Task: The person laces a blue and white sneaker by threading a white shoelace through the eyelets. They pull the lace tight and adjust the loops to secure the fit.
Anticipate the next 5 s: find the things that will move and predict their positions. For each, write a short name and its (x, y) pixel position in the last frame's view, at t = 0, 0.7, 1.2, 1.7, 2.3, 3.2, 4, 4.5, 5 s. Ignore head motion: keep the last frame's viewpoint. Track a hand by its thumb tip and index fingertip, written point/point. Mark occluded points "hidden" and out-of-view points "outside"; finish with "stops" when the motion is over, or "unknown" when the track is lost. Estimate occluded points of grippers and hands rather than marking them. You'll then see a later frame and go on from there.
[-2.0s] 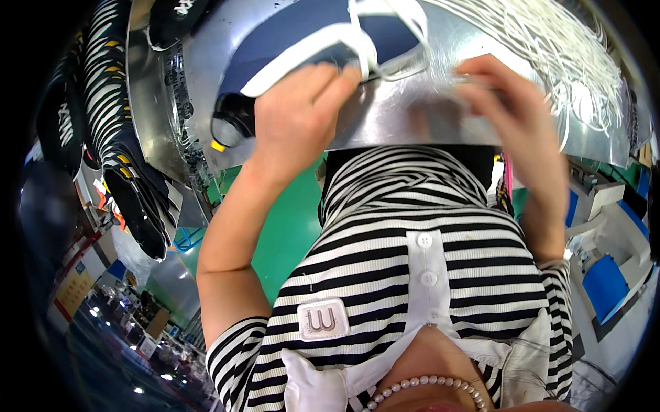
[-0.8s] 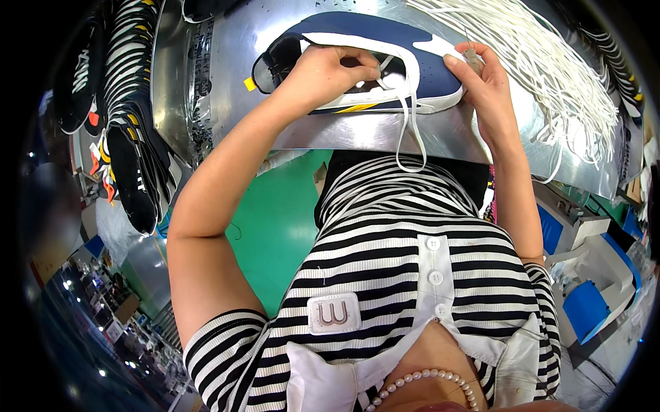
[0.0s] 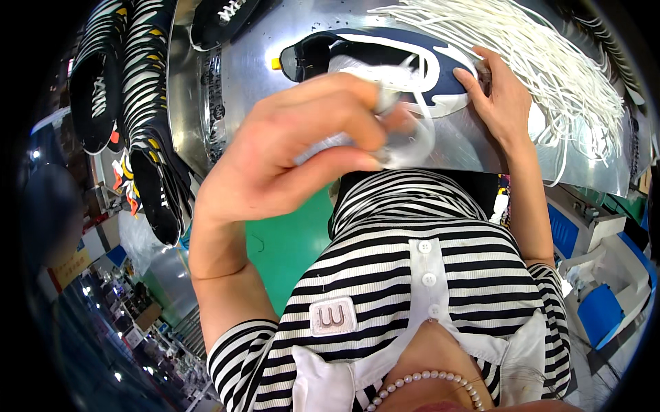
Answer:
navy and white sneaker upper: (382, 64) (400, 67) (400, 67) (400, 67) (400, 67) (380, 70) (383, 78) (384, 85) (397, 84)
white shoelace: (412, 103) (417, 62) (431, 75) (417, 95) (433, 101) (423, 101) (432, 111) (431, 110) (428, 89)
small lacing awl: (484, 74) (465, 77) (468, 57) (445, 50) (446, 78) (428, 64) (423, 50) (420, 42) (434, 27)
left hand: (360, 156)/(365, 154) (361, 37)/(360, 30) (388, 48)/(387, 41) (380, 94)/(375, 87) (403, 70)/(402, 60) (398, 66)/(399, 70) (400, 82)/(402, 91) (408, 83)/(399, 68) (365, 118)/(359, 107)
right hand: (460, 70)/(477, 53) (439, 76)/(437, 61) (438, 61)/(429, 42) (434, 68)/(453, 71) (418, 82)/(416, 70) (409, 69)/(419, 54) (428, 66)/(435, 68) (417, 46)/(417, 41) (432, 34)/(429, 32)

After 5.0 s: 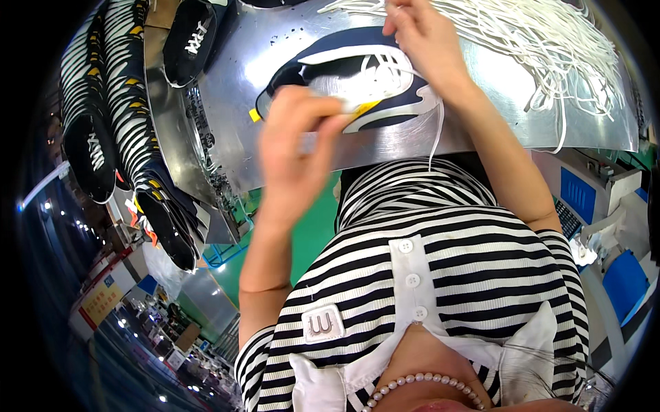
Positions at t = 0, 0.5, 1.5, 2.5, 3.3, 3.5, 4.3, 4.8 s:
navy and white sneaker upper: (356, 80) (356, 76) (346, 87) (342, 103) (355, 74) (349, 72) (353, 81) (349, 86)
white shoelace: (390, 77) (389, 69) (394, 109) (379, 102) (383, 66) (378, 60) (380, 74) (376, 73)
small lacing awl: (392, 8) (403, 101) (391, 82) (384, 79) (439, 77) (431, 66) (400, 43) (403, 27)
left hand: (331, 122)/(322, 114) (370, 97)/(347, 85) (375, 120)/(369, 119) (362, 91)/(336, 81) (331, 78)/(317, 63) (333, 73)/(301, 53) (334, 78)/(307, 47) (322, 92)/(295, 63)
right hand: (391, 16)/(390, 15) (407, 107)/(411, 98) (385, 95)/(374, 82) (380, 82)/(382, 73) (412, 90)/(431, 69) (409, 69)/(419, 51) (389, 50)/(391, 36) (390, 36)/(397, 23)

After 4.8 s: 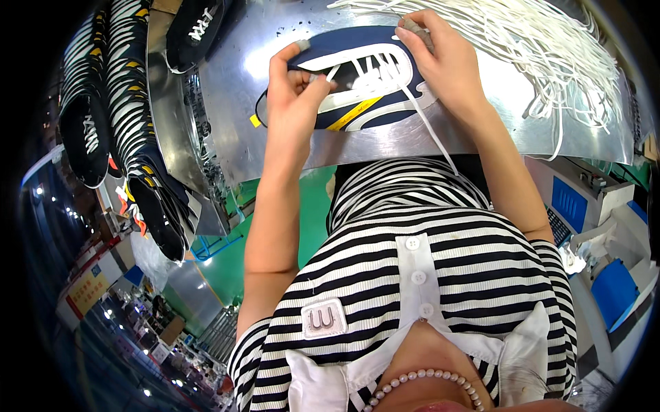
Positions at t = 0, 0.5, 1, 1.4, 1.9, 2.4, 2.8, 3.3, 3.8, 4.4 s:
navy and white sneaker upper: (356, 80) (361, 49) (357, 42) (360, 61) (363, 65) (364, 65) (373, 78) (354, 84) (363, 87) (354, 89)
white shoelace: (384, 70) (396, 65) (399, 60) (402, 67) (403, 58) (398, 58) (408, 95) (390, 106) (395, 80) (393, 87)
small lacing awl: (415, 29) (426, 167) (426, 90) (429, 53) (429, 40) (425, 96) (437, 106) (398, 76) (438, 41) (408, 72)
left hand: (328, 84)/(304, 54) (378, 82)/(358, 67) (384, 79)/(370, 62) (382, 87)/(378, 70) (395, 89)/(376, 74) (396, 96)/(380, 83) (390, 107)/(381, 99) (385, 111)/(381, 106) (389, 112)/(363, 70) (381, 82)/(353, 64)
right hand: (401, 36)/(409, 24) (430, 165)/(429, 158) (402, 103)/(401, 102) (406, 62)/(405, 51) (417, 52)/(421, 36) (421, 101)/(427, 96) (431, 100)/(437, 92) (398, 88)/(393, 77) (429, 35)/(419, 30) (400, 75)/(404, 64)

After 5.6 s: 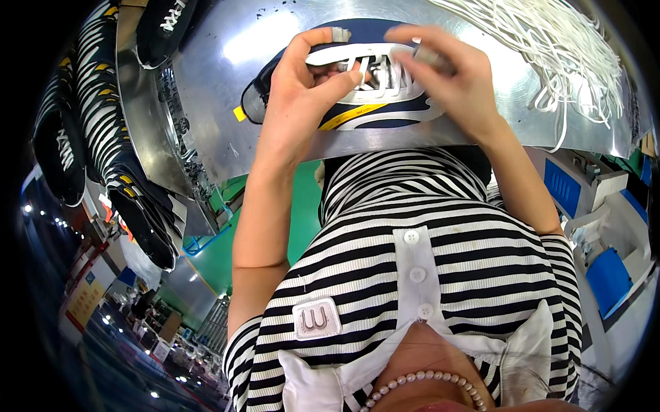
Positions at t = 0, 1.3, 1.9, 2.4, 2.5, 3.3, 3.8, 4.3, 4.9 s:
navy and white sneaker upper: (356, 76) (346, 64) (344, 56) (355, 77) (354, 74) (299, 113) (170, 22) stops
white shoelace: (379, 74) (360, 52) (373, 45) (390, 76) (392, 73) (358, 99) (168, 30) (167, 23) (167, 23)
small lacing awl: (431, 57) (399, 64) (390, 84) (399, 25) (406, 19) hidden hidden hidden (491, 88)
navy and white sneaker upper: hidden hidden hidden hidden hidden outside outside outside (295, 44)
white shoelace: hidden hidden hidden hidden hidden (563, 122) (570, 138) (541, 117) (451, 73)
left hand: (361, 77)/(346, 40) (360, 90)/(343, 73) (371, 89)/(360, 71) (373, 120)/(363, 112) (361, 123)/(345, 114) (218, 136)/(227, 74) outside outside (429, 81)/(430, 53)
right hand: (397, 64)/(391, 45) (363, 68)/(367, 66) (386, 81)/(393, 81) (400, 34)/(404, 22) (396, 32)/(403, 20) (555, 150)/(562, 143) (569, 166)/(574, 161) unknown

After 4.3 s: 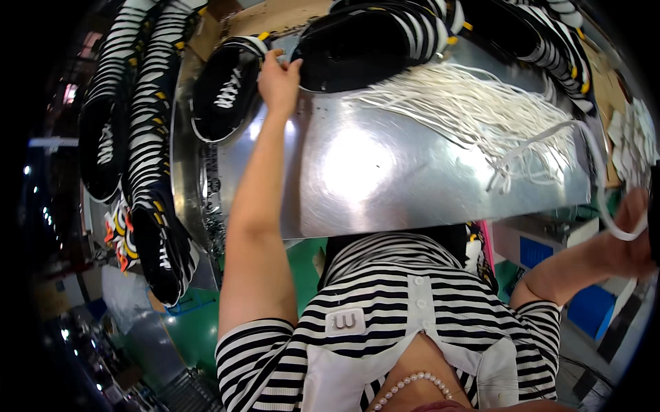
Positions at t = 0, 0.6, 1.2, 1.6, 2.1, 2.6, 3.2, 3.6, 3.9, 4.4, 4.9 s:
small lacing awl: hidden (451, 178) (396, 146) (401, 158) (393, 164) hidden hidden hidden hidden (446, 126) (445, 246)
navy and white sneaker upper: (353, 51) (331, 146) (337, 173) (344, 157) (340, 167) (339, 181) (339, 195) (340, 163) (340, 159) (343, 148) (333, 128)
white shoelace: (498, 195) (427, 172) (380, 172) (387, 186) (385, 183) (386, 195) (374, 219) (367, 190) (367, 175) (392, 163) (399, 159)
left hand: (303, 62)/(286, 56) (413, 179)/(415, 159) (351, 132)/(364, 150) (359, 145)/(374, 150) (369, 157)/(372, 151) (369, 184)/(365, 163) (369, 192)/(370, 176) (350, 174)/(354, 164) (353, 170)/(357, 166) (360, 171)/(351, 157) (334, 132)/(322, 119)

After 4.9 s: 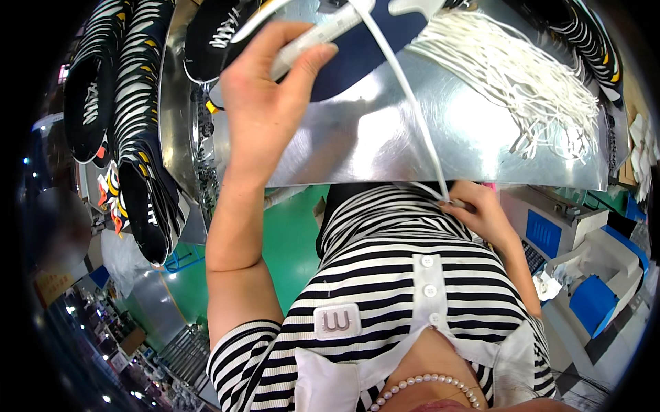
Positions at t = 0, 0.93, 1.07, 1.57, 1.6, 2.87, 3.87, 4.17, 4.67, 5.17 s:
small lacing awl: (459, 205) (427, 74) (419, 118) (408, 123) (411, 121) (451, 94) (492, 96) (445, 87) (427, 100) (428, 92)
navy and white sneaker upper: (335, 46) (372, 103) (373, 105) (380, 106) (381, 107) (357, 111) (383, 97) (383, 97) (383, 97) (372, 108)
white shoelace: (412, 103) (396, 97) (399, 98) (404, 92) (405, 93) (400, 149) (401, 121) (415, 112) (387, 119) (407, 118)
left hand: (337, 57)/(323, 44) (395, 109)/(374, 107) (394, 102)/(373, 102) (386, 128)/(388, 109) (388, 130)/(391, 111) (363, 110)/(362, 107) (360, 68)/(355, 67) (404, 80)/(402, 76) (376, 81)/(368, 80) (389, 64)/(397, 93)
right hand: (441, 207)/(446, 201) (419, 88)/(422, 79) (420, 122)/(420, 121) (412, 125)/(418, 123) (409, 123)/(416, 119) (426, 96)/(430, 85) (465, 87)/(472, 76) (423, 89)/(414, 88) (390, 106)/(397, 95) (406, 94)/(408, 80)

